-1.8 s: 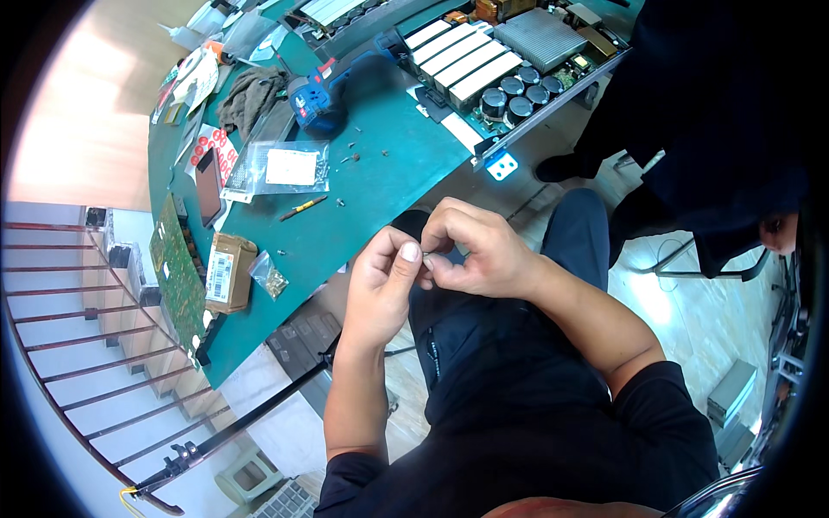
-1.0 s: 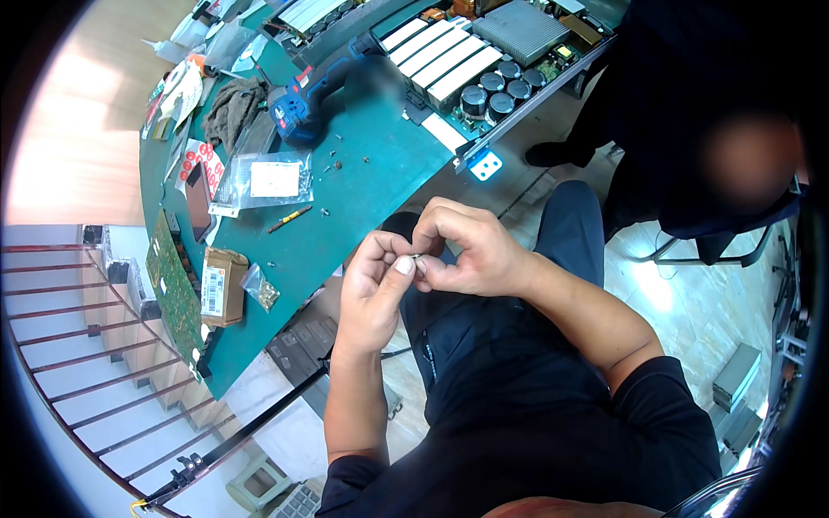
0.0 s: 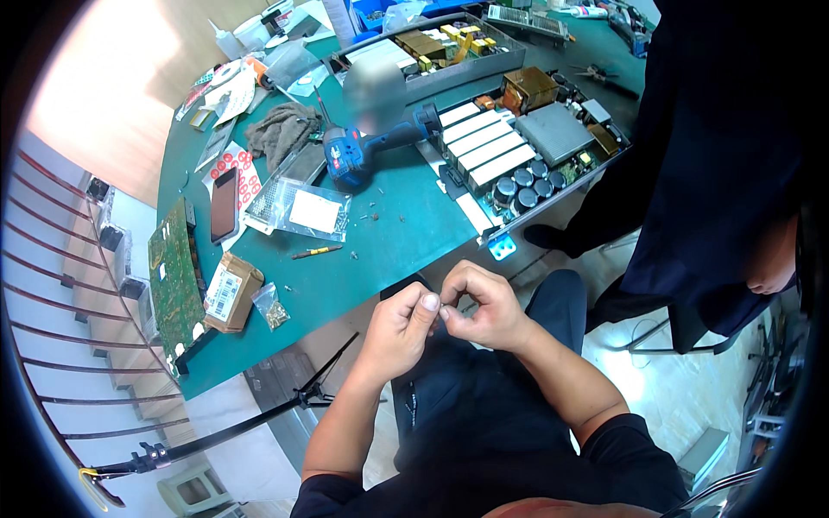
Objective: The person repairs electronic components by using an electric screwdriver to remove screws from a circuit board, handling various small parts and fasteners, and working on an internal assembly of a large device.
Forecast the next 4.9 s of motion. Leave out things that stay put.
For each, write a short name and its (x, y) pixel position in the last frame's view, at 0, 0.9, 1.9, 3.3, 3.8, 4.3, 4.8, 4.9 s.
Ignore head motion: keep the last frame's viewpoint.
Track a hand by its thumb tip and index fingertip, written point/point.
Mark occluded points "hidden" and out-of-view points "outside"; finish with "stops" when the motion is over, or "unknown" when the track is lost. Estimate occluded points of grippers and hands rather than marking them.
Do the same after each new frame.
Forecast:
small metal screw: (440, 304) (437, 303) (479, 167) (514, 289) (517, 294) (525, 280) hidden hidden
left hand: (434, 296)/(435, 314) (425, 289)/(435, 318) (405, 221)/(401, 217) (500, 282)/(506, 275) (489, 287)/(510, 284) (454, 264)/(456, 259) (422, 208)/(421, 203) (422, 195)/(422, 195)
right hand: (443, 313)/(446, 303) (436, 311)/(440, 298) (462, 166)/(473, 148) (512, 301)/(518, 287) (516, 304)/(523, 289) (520, 288)/(526, 277) (537, 119)/(539, 119) (524, 80)/(524, 86)

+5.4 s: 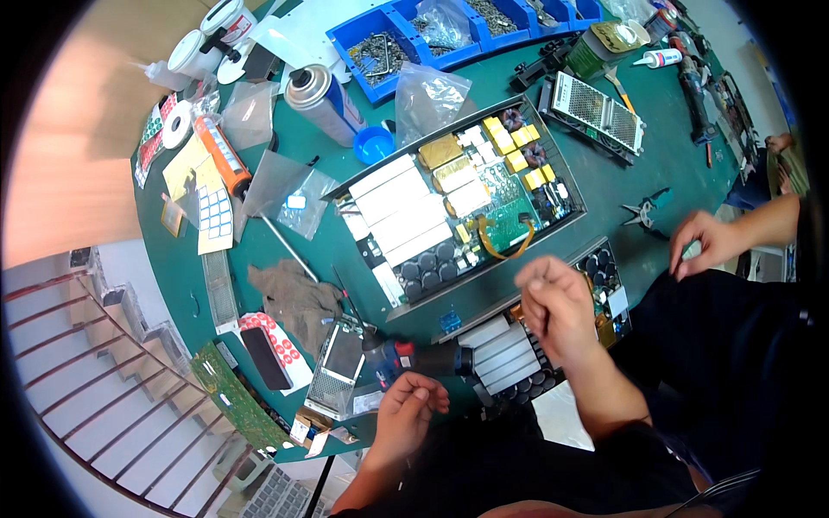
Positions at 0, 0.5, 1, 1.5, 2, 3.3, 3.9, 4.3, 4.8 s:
left hand: (423, 389)/(429, 387) (434, 358)/(441, 356) (418, 337)/(424, 336) (417, 309)/(422, 307) (418, 307)/(424, 307) (425, 304)/(437, 299) (383, 103)/(412, 108) (421, 183)/(451, 190) (415, 252)/(436, 250)
right hand: (535, 285)/(523, 283) (401, 89)/(393, 83) (411, 103)/(419, 100) (425, 116)/(429, 112) (439, 90)/(431, 78) (463, 118)/(456, 105) (516, 180)/(509, 163) (526, 188)/(519, 172) (526, 208)/(520, 190)

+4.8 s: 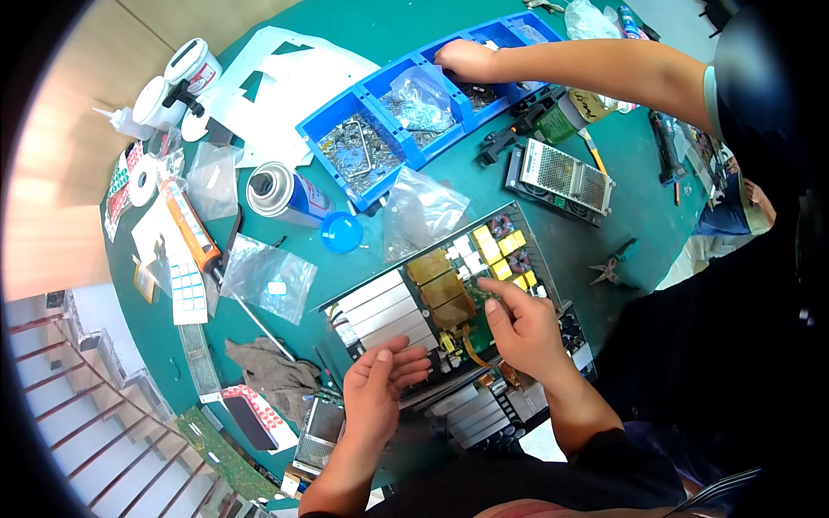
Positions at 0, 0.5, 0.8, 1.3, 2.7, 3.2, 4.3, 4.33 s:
small silver fastener: hidden hidden (582, 269) (558, 403) hidden hidden hidden hidden
left hand: (385, 350)/(404, 341) (392, 382)/(411, 369) (467, 326)/(499, 314) (566, 383)/(604, 376) (435, 165)/(440, 171) (357, 150)/(341, 131) (374, 157)/(357, 133) (375, 160)/(360, 134)
right hand: (490, 305)/(484, 285) (510, 321)/(500, 301) (556, 360)/(541, 348) (590, 421)/(580, 408) (531, 368)/(520, 372) (513, 353)/(501, 358) (514, 342)/(502, 346) (514, 341)/(502, 346)

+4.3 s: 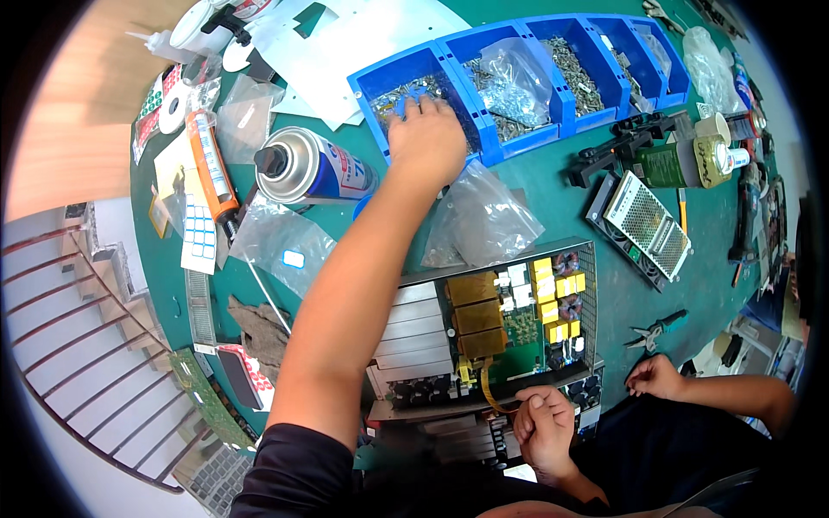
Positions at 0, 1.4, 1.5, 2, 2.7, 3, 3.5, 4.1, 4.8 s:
clear plastic parts bag with white label: hidden (328, 443) (328, 443) (328, 443) (328, 443) (328, 443) (328, 428) (307, 477) outside
left hand: (443, 137)/(432, 101) (394, 465)/(398, 453) (389, 469)/(393, 460) (341, 463)/(339, 459) (348, 451)/(323, 448) (338, 456)/(315, 446) (307, 429)/(291, 426) (289, 483)/(282, 474) outside
right hand: (534, 397)/(521, 396) (490, 455)/(477, 451) (480, 465)/(466, 459) (391, 493)/(390, 477) (409, 480)/(406, 469) (408, 469)/(406, 459) (419, 483)/(419, 474) (406, 494)/(406, 485) outside

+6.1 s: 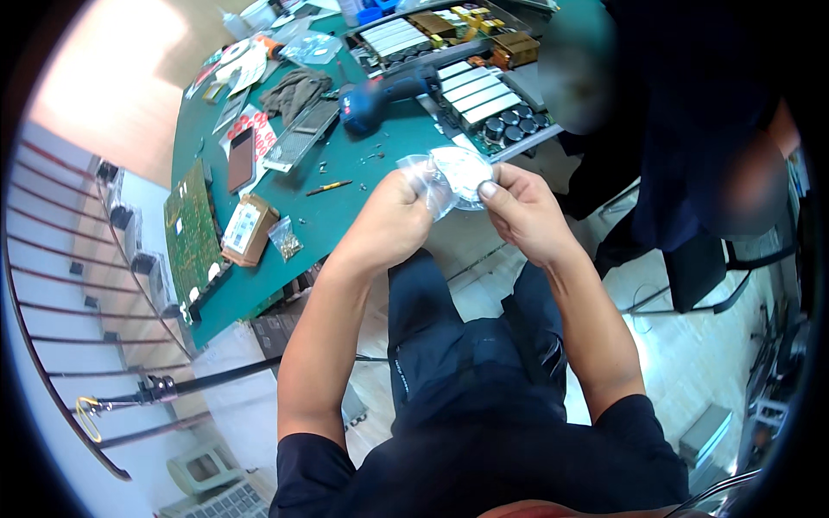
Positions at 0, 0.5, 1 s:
left hand: (453, 189)/(470, 178) (435, 201)/(443, 187) (440, 201)/(450, 183)
right hand: (480, 186)/(467, 191) (454, 189)/(440, 198) (451, 193)/(443, 204)

